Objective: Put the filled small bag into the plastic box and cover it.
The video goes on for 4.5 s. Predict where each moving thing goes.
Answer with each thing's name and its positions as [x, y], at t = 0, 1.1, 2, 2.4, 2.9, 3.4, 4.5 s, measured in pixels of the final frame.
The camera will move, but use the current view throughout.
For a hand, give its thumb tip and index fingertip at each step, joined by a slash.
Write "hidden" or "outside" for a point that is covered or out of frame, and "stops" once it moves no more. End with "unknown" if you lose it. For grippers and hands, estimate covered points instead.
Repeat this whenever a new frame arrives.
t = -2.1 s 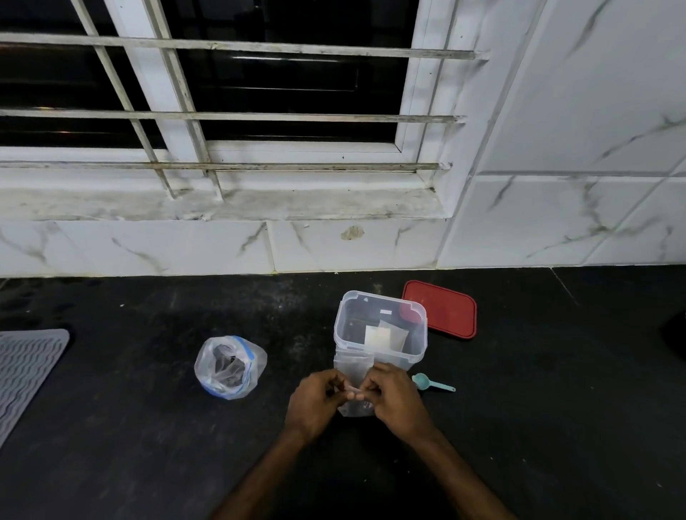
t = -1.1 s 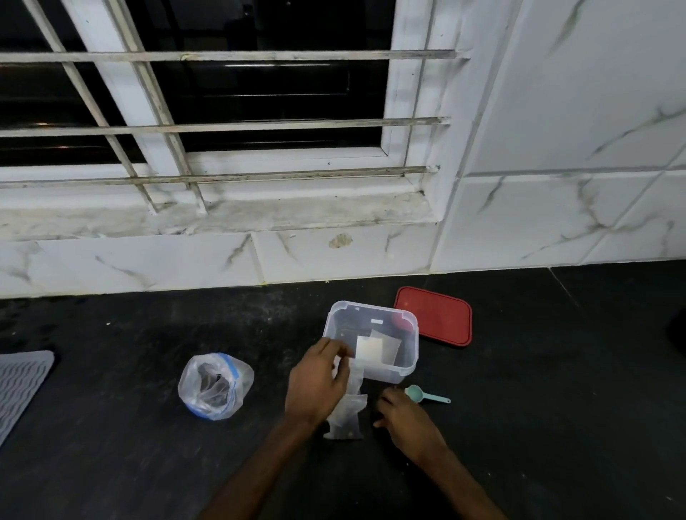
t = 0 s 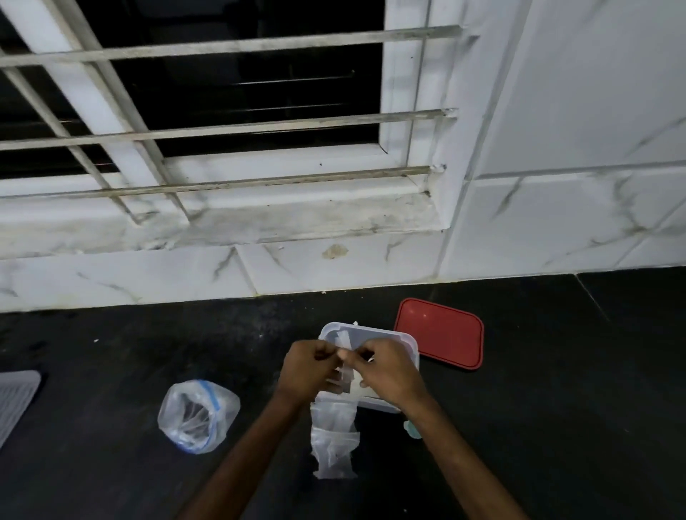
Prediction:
teal plastic scoop: [413, 430] [413, 430] [417, 427] [437, 429] [233, 437] [192, 414] [193, 419]
large plastic bag with blue zip: [198, 416] [198, 416] [198, 416] [198, 416] [198, 416] [190, 430] [187, 446]
small clear zip bag: [342, 362] [251, 486] outside stops
left hand: [339, 355]/[344, 361] [240, 482]/[235, 492] [299, 451]/[296, 502] [286, 448]/[288, 482] [157, 447]/[136, 468] [164, 434]/[157, 434] [161, 469]/[152, 444]
right hand: [339, 350]/[350, 368] [259, 467]/[271, 438] [422, 433]/[426, 418] [442, 439]/[448, 430] [226, 459]/[239, 456] [178, 426]/[190, 417] [183, 431]/[197, 417]

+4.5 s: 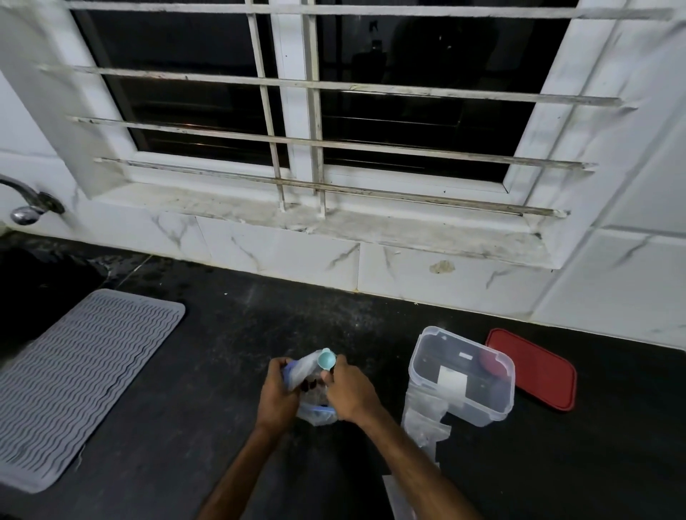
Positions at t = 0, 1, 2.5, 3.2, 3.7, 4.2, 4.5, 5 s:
teal plastic scoop: [328, 363] [339, 352] [352, 336] [352, 345] [334, 378] [333, 376] [332, 396] [333, 403]
large plastic bag with blue zip: [311, 386] [319, 370] [311, 366] [314, 367] [312, 370] [316, 382] [315, 394] [311, 397]
left hand: [298, 393]/[296, 370] [320, 358]/[308, 354] [302, 382]/[288, 368] [304, 373]/[290, 359] [302, 373]/[299, 359] [308, 387]/[310, 375] [307, 393]/[305, 386] [301, 396]/[305, 388]
right hand: [324, 368]/[331, 363] [332, 357]/[338, 344] [347, 342]/[351, 341] [339, 374]/[354, 359] [349, 378]/[338, 358] [345, 390]/[338, 376] [341, 399]/[340, 407] [339, 407]/[336, 405]

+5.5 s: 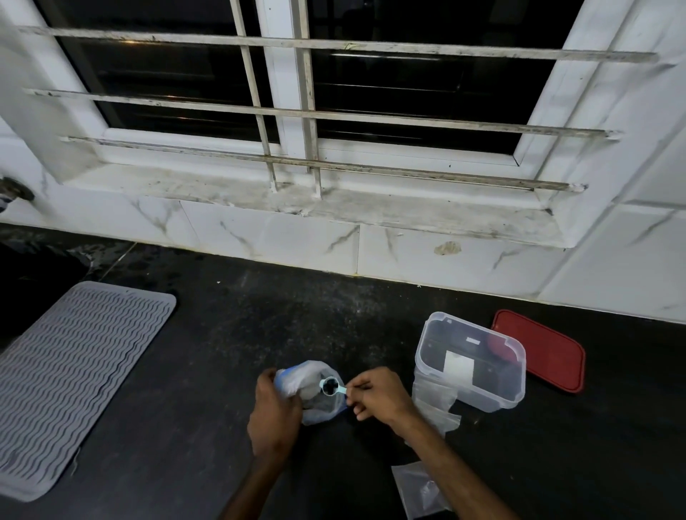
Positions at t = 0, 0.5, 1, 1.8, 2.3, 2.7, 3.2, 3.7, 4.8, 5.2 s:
teal plastic scoop: [338, 389] [344, 403] [341, 402] [342, 414] [343, 403] [351, 395] [349, 394] [351, 391] [478, 426] [507, 452]
large plastic bag with blue zip: [311, 391] [322, 400] [312, 400] [319, 396] [312, 393] [318, 394] [315, 383] [313, 372] [311, 366] [311, 366]
small clear zip bag: [420, 489] [420, 489] [420, 489] [420, 489] [420, 489] [420, 489] [420, 489] [420, 489] [455, 495] [486, 492]
left hand: [297, 394]/[281, 372] [304, 404]/[302, 388] [290, 394]/[293, 405] [328, 412]/[321, 383] [298, 395]/[289, 383] [301, 401]/[291, 390] [303, 393]/[302, 389] [305, 379]/[295, 381] [459, 509]/[435, 469] [485, 497]/[453, 447]
right hand: [352, 393]/[347, 397] [352, 404]/[352, 413] [342, 402]/[346, 393] [347, 417]/[345, 424] [353, 407]/[346, 417] [357, 396]/[351, 400] [360, 396]/[354, 406] [361, 392]/[354, 399] [494, 435]/[486, 440] [527, 460]/[518, 463]

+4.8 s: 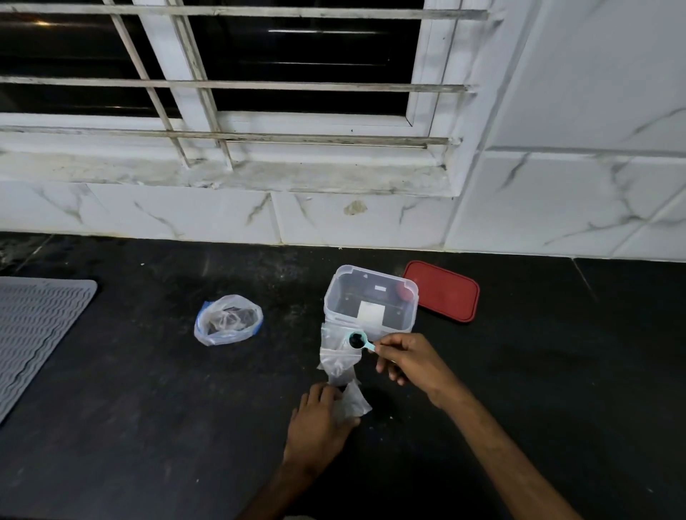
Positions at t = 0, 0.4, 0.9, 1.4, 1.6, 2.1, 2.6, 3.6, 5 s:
teal plastic scoop: [367, 344] [380, 359] [371, 360] [391, 336] [403, 331] [432, 348] [446, 360] stops
small clear zip bag: [348, 402] [357, 387] [376, 380] [387, 363] [389, 353] [375, 364] [357, 360] [298, 357] [324, 307]
left hand: [359, 416]/[343, 390] [370, 399]/[344, 364] [388, 381]/[359, 352] [395, 369]/[366, 338] [395, 362]/[372, 336] [386, 367]/[362, 345] [376, 359]/[355, 337] [295, 334]/[298, 338] [320, 287]/[320, 291]
right hand: [377, 348]/[371, 354] [398, 362]/[391, 365] [393, 361]/[379, 355] [418, 346]/[412, 337] [432, 337]/[424, 332] [449, 350]/[449, 355] [393, 344]/[393, 337] [322, 339]/[323, 326] [354, 301]/[345, 301]

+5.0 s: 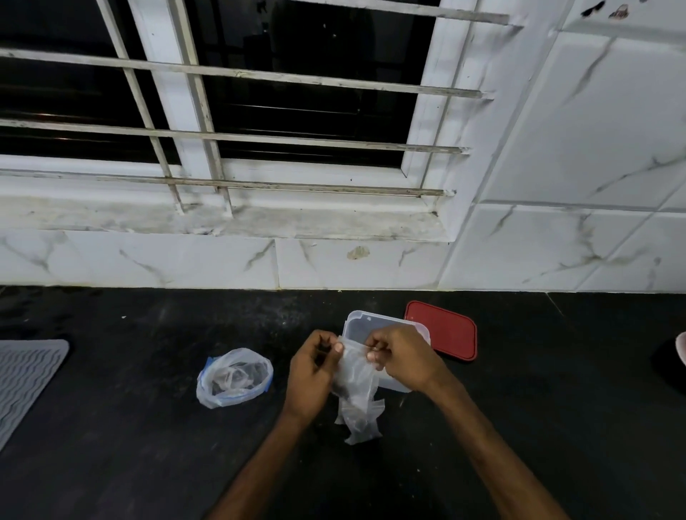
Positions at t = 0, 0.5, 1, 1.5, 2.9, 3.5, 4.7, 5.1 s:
clear plastic box: [386, 345] [386, 345] [386, 345] [386, 345] [386, 345] [386, 345] [381, 351] [403, 362]
small clear zip bag: [356, 371] [360, 344] [355, 361] stops
small clear zip bag: [362, 421] [362, 421] [354, 424] [349, 406] [359, 392] [306, 360] hidden hidden
small clear zip bag: [354, 390] [354, 390] [354, 390] [373, 386] [374, 398] hidden [387, 366] [387, 366]
left hand: [341, 347]/[342, 352] [340, 391]/[340, 382] [340, 417]/[336, 416] [342, 387]/[340, 379] [354, 389]/[351, 379] [309, 362]/[306, 366] [346, 379]/[347, 371] [364, 381]/[361, 342]
right hand: [372, 359]/[364, 359] [375, 329]/[365, 323] [348, 354]/[349, 348] [380, 366]/[378, 369] [379, 371]/[371, 370] [359, 358]/[355, 362] [392, 336]/[392, 344] [428, 363]/[439, 328]

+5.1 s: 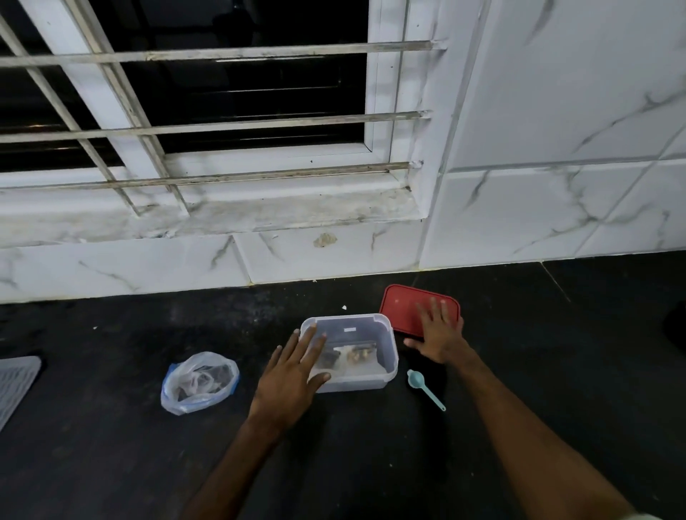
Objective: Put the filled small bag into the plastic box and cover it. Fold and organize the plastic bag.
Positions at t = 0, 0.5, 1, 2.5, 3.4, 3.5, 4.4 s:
teal plastic scoop: [423, 387] [423, 387] [423, 387] [423, 387] [418, 378] [424, 361] [363, 305]
red box lid: [420, 312] [421, 296] [373, 345] [353, 343] [349, 333] stops
left hand: [328, 372]/[324, 331] [329, 379]/[325, 338] [323, 343]/[303, 328] [336, 341]/[322, 309] [336, 344]/[329, 316] [338, 343]/[333, 315] [248, 318]/[239, 295]
right hand: [407, 342]/[419, 304] [443, 309]/[438, 288] [367, 311]/[354, 306] [347, 332]/[360, 301] [407, 377]/[415, 374] [414, 360]/[423, 362] [320, 311]/[323, 308]

